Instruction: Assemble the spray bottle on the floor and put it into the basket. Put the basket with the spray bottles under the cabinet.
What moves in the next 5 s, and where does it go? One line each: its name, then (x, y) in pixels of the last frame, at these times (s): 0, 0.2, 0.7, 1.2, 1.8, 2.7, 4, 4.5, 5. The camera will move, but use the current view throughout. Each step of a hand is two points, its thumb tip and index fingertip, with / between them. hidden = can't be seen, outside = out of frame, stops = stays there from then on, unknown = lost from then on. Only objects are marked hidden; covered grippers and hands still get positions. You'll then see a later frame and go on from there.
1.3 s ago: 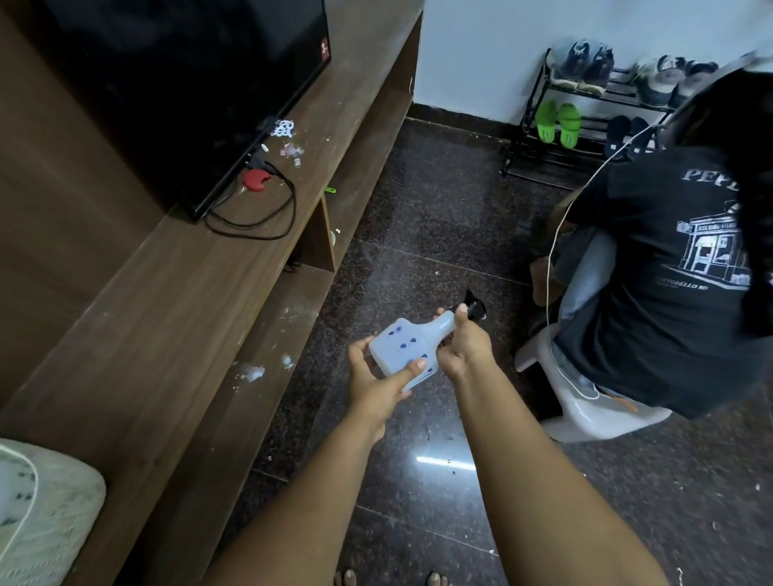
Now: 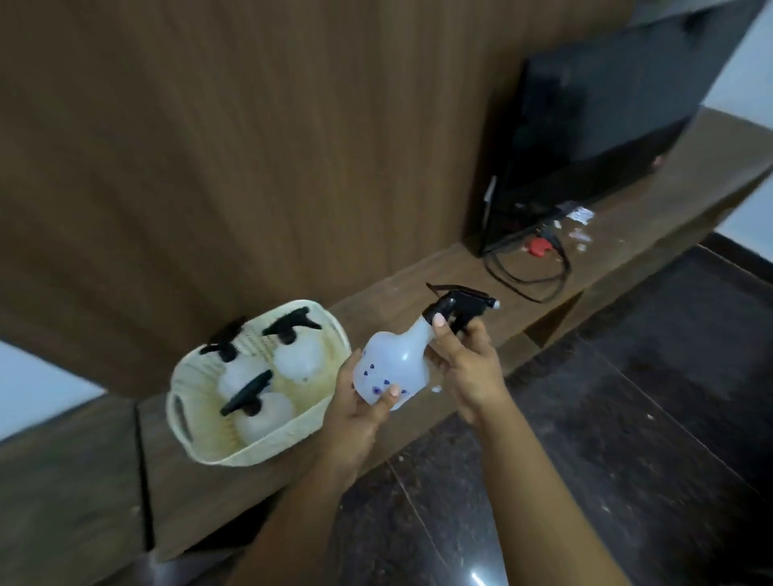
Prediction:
white spray bottle with purple dots and black trigger: (401, 360) (335, 339) (295, 376) (305, 378) (298, 384) (311, 391) (396, 512) (367, 476) (345, 448)
cream plastic basket: (257, 389) (257, 389) (257, 389) (257, 389) (257, 389) (293, 382) (362, 496) (345, 476) (332, 460)
left hand: (405, 384)/(371, 351) (332, 376)/(298, 341) (268, 373)/(255, 345) (287, 362)/(290, 352) (280, 362)/(273, 347) (190, 416)/(173, 400) (309, 565)/(293, 533) unknown
right hand: (434, 320)/(437, 313) (346, 308)/(360, 292) (285, 369)/(293, 344) (297, 370)/(314, 323) (304, 354)/(308, 321) (331, 322)/(339, 322) (412, 464)/(414, 457) unknown

